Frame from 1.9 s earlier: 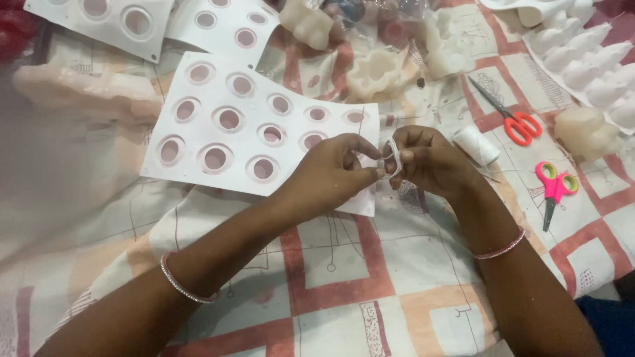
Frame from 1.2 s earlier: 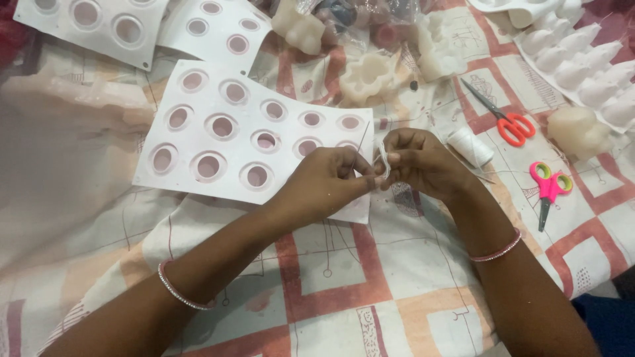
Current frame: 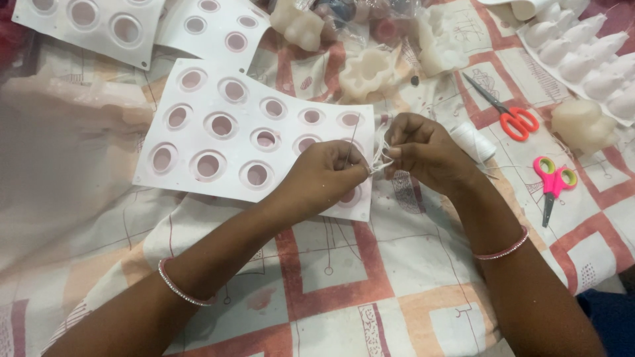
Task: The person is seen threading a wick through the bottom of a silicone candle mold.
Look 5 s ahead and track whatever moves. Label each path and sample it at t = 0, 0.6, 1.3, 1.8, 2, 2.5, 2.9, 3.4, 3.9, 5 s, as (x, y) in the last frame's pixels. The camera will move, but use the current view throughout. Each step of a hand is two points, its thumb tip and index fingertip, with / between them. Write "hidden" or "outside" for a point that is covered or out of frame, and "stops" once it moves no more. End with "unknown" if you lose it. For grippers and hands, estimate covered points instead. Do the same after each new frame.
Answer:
long metal needle: (353, 136) (354, 131) (344, 138) (333, 134) (330, 128) (343, 149) (336, 146) (332, 141) (333, 137) (352, 128)
single white wick: hidden (371, 168) (379, 164) (357, 155) (359, 161) (369, 162) (381, 147) (358, 161) (354, 161) (375, 151)
left hand: (365, 171)/(365, 175) (362, 170)/(363, 173) (357, 168)/(356, 171) (352, 159)/(354, 162) (350, 154)/(353, 156) (372, 180)/(370, 172) (359, 164)/(355, 173) (352, 155)/(352, 167) (351, 147)/(348, 164) (354, 147)/(372, 160)
right hand: (394, 149)/(396, 141) (421, 127)/(427, 110) (394, 165)/(386, 165) (380, 146)/(370, 136) (369, 171)/(367, 171) (380, 147)/(371, 152) (394, 147)/(385, 149) (362, 171)/(356, 157) (362, 169)/(362, 164) (384, 148)/(385, 146)

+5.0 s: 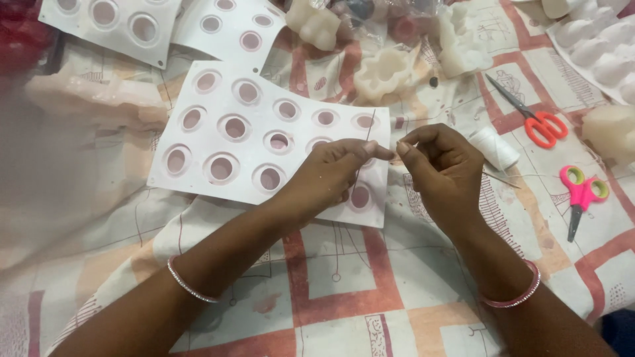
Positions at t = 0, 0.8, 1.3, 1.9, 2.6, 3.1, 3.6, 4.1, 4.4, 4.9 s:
long metal needle: (371, 127) (395, 159) (387, 152) stops
single white wick: (395, 151) (410, 136) (412, 138) (403, 145) (396, 146) (397, 146) (397, 145) stops
left hand: (373, 147)/(391, 160) (375, 163)/(393, 152) (370, 156)/(389, 154) (372, 160)/(378, 164) stops
right hand: (404, 147)/(405, 146) (412, 139)/(414, 138) (418, 136)/(421, 139) (409, 147)/(410, 147) (401, 149)/(403, 148) (403, 148)/(406, 149) (402, 150)/(404, 148) (403, 148)/(405, 148) (402, 149)/(404, 148) (398, 148)/(400, 146)

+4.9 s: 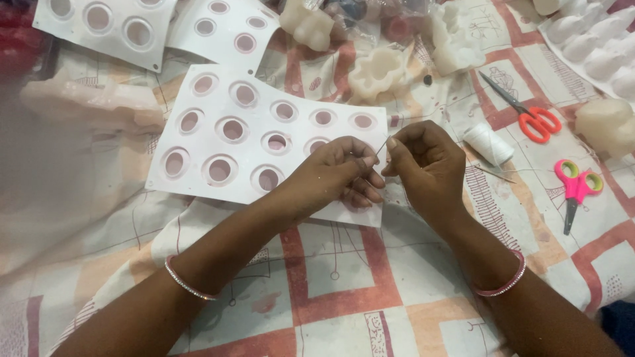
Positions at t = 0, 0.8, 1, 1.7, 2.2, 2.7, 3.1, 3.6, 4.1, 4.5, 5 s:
white fifteen-cavity silicone mold: (276, 142) (276, 142) (276, 142) (276, 142) (276, 142) (280, 141) (270, 138) (282, 137) (280, 129) (288, 108) (256, 161)
long metal needle: (380, 149) (386, 154) (387, 152) (378, 143) (388, 151) (412, 134) (414, 133) (401, 137) (357, 201) (435, 127) (405, 138)
single white wick: (388, 139) (401, 141) (400, 137) (391, 126) (415, 130) (475, 148) (475, 145) (465, 141) (402, 236) (513, 163) (465, 154)
left hand: (368, 157)/(375, 163) (370, 162)/(376, 167) (369, 161)/(377, 165) (365, 146)/(376, 158) (361, 162)/(353, 143) (347, 201)/(350, 170) (318, 141)/(317, 141) (304, 118)/(308, 125) (301, 104)/(305, 99) (205, 17)/(231, 20) (224, 57)/(200, 32)
right hand: (393, 145)/(394, 143) (417, 130)/(408, 137) (415, 127)/(407, 131) (384, 156)/(375, 154) (409, 141)/(401, 141) (444, 143)/(446, 143) (449, 143)/(454, 141) (437, 140)/(438, 141) (379, 202)/(382, 204) (477, 147)/(491, 141) (437, 145)/(441, 141)

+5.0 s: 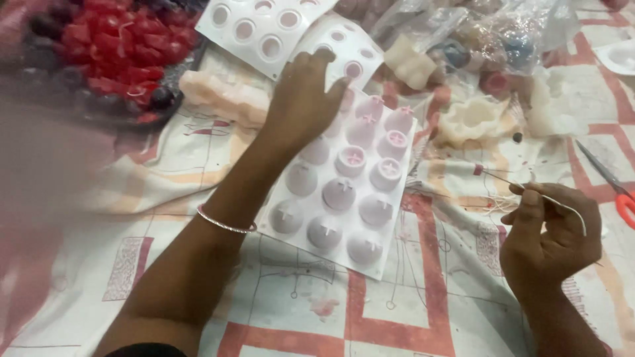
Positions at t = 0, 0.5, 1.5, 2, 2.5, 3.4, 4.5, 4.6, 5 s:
long metal needle: (499, 178) (481, 184) (459, 189) (457, 189) (460, 193) (449, 191) (346, 235) (339, 238) (334, 238)
single white wick: (566, 207) (545, 207) (521, 201) (514, 198) (514, 200) (508, 198) (407, 217) (393, 225) (382, 231)
left hand: (346, 80)/(331, 58) (354, 164)/(344, 152) (357, 159)/(346, 145) (349, 147)/(347, 139) (349, 165)/(355, 161) (376, 155)/(365, 143) (327, 257)/(311, 239) (324, 257)/(311, 241) (323, 252)/(314, 239)
right hand: (534, 192)/(540, 189) (512, 199)/(516, 194) (489, 194)/(492, 194) (484, 193)/(490, 191) (483, 195)/(487, 192) (477, 195)/(481, 190) (380, 224)/(380, 209) (370, 231)/(371, 215) (360, 233)/(364, 220)

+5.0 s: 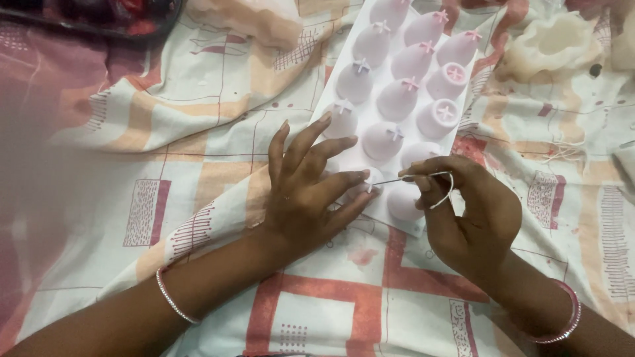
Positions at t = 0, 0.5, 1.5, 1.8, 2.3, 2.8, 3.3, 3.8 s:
white fifteen-cavity silicone mold: (395, 102) (395, 102) (395, 102) (407, 109) (436, 100) (436, 88) (428, 93) (427, 93)
single white wick: (449, 177) (440, 178) (374, 192) (462, 111) (497, 80) (505, 85) (495, 88) (490, 103)
left hand: (368, 195)/(360, 181) (369, 194)/(361, 182) (341, 192)/(364, 176) (350, 186)/(341, 162) (432, 170)/(441, 153) (444, 134)/(437, 126) (434, 138)/(420, 138) (417, 149)/(409, 135)
right hand: (421, 177)/(428, 163) (417, 175)/(423, 166) (379, 197)/(370, 165) (431, 146)/(423, 128) (485, 118)/(473, 76) (478, 107)/(469, 104) (471, 111)/(461, 102) (462, 131)/(449, 105)

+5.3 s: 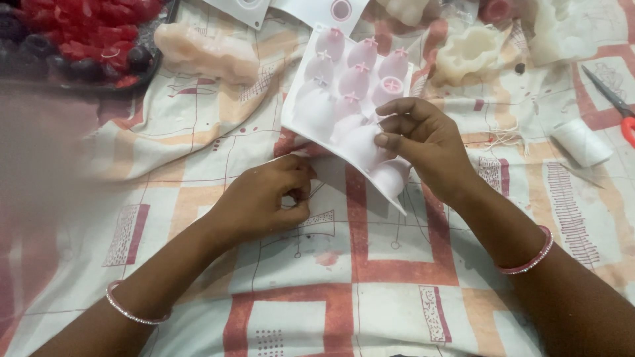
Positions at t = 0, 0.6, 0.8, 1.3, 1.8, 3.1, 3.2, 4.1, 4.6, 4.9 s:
white fifteen-cavity silicone mold: (350, 109) (350, 109) (363, 110) (359, 111) (349, 113) (344, 118) (343, 118) (345, 116) (338, 117) (338, 117)
long metal needle: (317, 188) (320, 184) (324, 180) (342, 186) (357, 179) (345, 195) (344, 194) (334, 197) (324, 160) (330, 212)
single white wick: (371, 124) (359, 143) (366, 135) (361, 147) (376, 128) (356, 146) (355, 145) (358, 145) hidden hidden
left hand: (304, 207)/(298, 201) (300, 209)/(297, 202) (305, 206)/(302, 198) (324, 201)/(319, 194) (339, 192)/(337, 184) (321, 202)/(317, 200) (322, 202)/(315, 200) (304, 221)/(296, 215) (317, 217)/(310, 219) (312, 249)/(305, 248)
right hand: (381, 142)/(379, 114) (387, 139)/(378, 120) (407, 116)/(393, 106) (402, 119)/(391, 107) (381, 137)/(374, 121) (369, 154)/(360, 145) (368, 154)/(361, 149) (367, 159)/(358, 141) (351, 170)/(350, 131) (349, 180)/(338, 169)

